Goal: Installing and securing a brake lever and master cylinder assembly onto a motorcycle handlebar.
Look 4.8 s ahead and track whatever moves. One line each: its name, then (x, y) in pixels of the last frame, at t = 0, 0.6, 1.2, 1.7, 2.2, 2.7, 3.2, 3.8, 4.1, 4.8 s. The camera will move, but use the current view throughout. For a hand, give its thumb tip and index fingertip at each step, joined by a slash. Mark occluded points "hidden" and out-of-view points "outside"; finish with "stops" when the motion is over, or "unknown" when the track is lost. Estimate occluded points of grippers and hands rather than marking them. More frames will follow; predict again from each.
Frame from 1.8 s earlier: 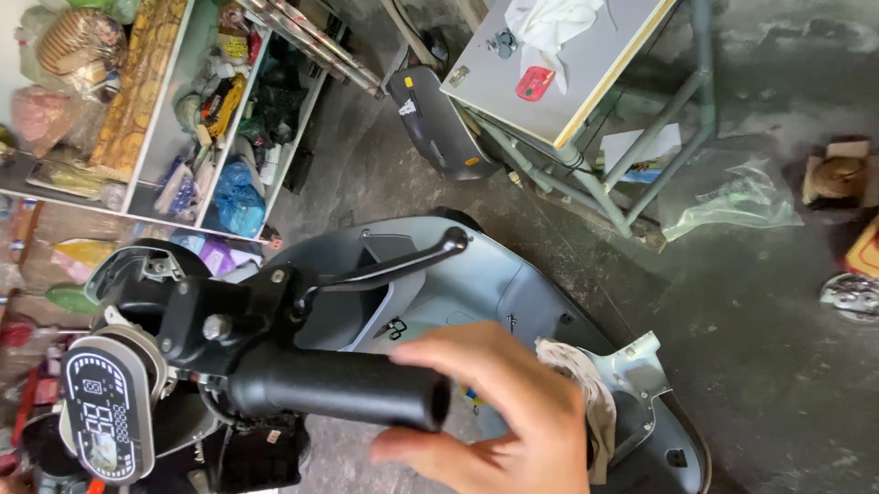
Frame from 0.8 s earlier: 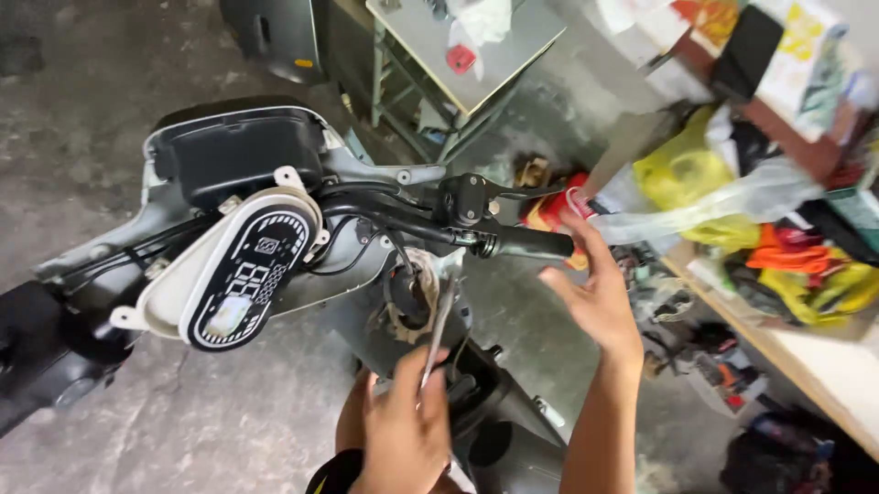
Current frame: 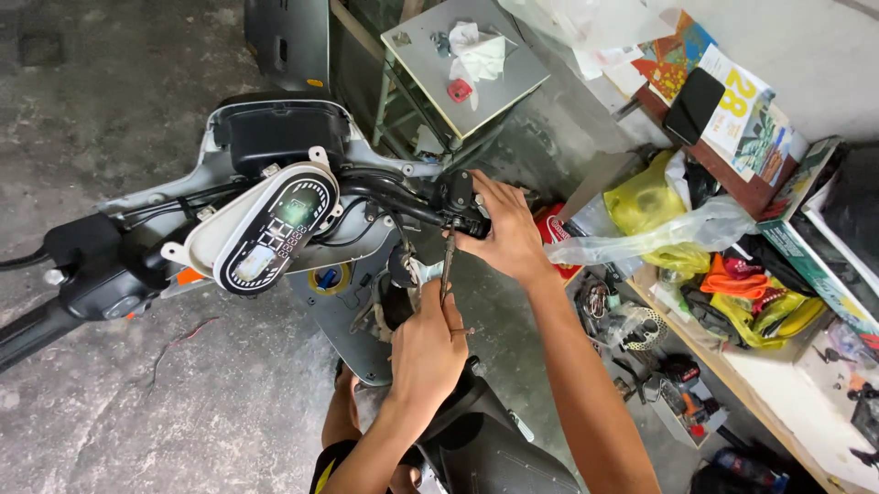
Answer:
metal T-handle socket wrench: (445, 285) (461, 292) (468, 289) (361, 298) (201, 317) (290, 342) (463, 294) (462, 283) stops
scooter handlebar assembly with speedometer, black grips and brake levers: (286, 213) (291, 222) (294, 231) (296, 232) (299, 225) (297, 228) (300, 221) stops
left hand: (452, 299)/(445, 291) (470, 315)/(457, 310) (455, 317)/(468, 289) (383, 303)/(391, 297) (233, 340)/(237, 327) (307, 358)/(311, 338) (468, 313)/(475, 312) (459, 291)/(478, 294) (458, 294)/(479, 292) (451, 292)/(471, 290)
right hand: (453, 242)/(466, 179) (454, 249)/(477, 184) stops

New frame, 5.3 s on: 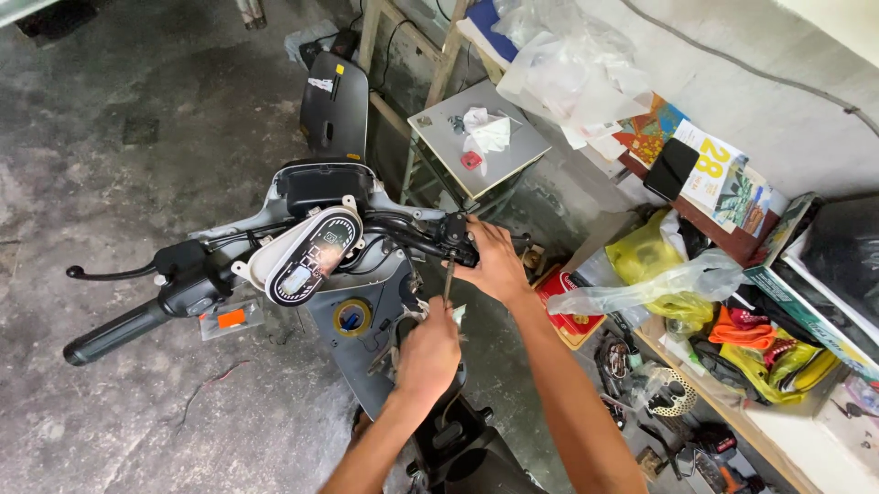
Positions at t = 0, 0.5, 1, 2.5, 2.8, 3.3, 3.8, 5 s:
left hand: (451, 314)/(451, 311) (436, 315)/(429, 297) (438, 315)/(432, 292) (427, 319)/(429, 312) (429, 315)/(433, 311) (441, 313)/(449, 309) (442, 310)/(459, 306) (439, 303)/(456, 298)
right hand: (449, 267)/(467, 226) (449, 266)/(466, 221) (485, 279)/(489, 253) (522, 251)/(512, 274) (524, 263)/(511, 268) (472, 286)/(487, 251) (461, 271)/(477, 258) outside/(469, 479)

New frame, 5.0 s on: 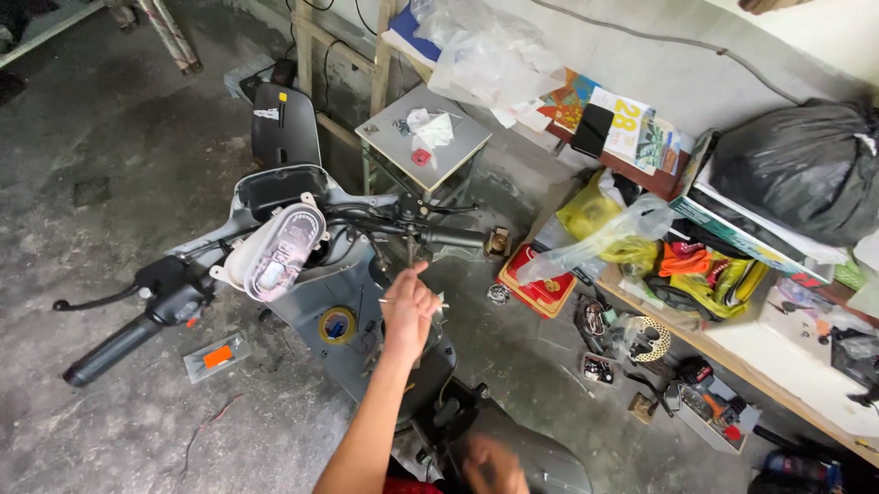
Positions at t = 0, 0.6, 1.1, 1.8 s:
metal T-handle socket wrench: (411, 263) (408, 248) (402, 315) hidden
left hand: (412, 272)/(425, 265) (399, 253)/(412, 244) (413, 306)/(425, 307) outside
right hand: (466, 459)/(474, 436) (507, 475)/(510, 454) (505, 470)/(505, 448) (440, 401)/(451, 391)

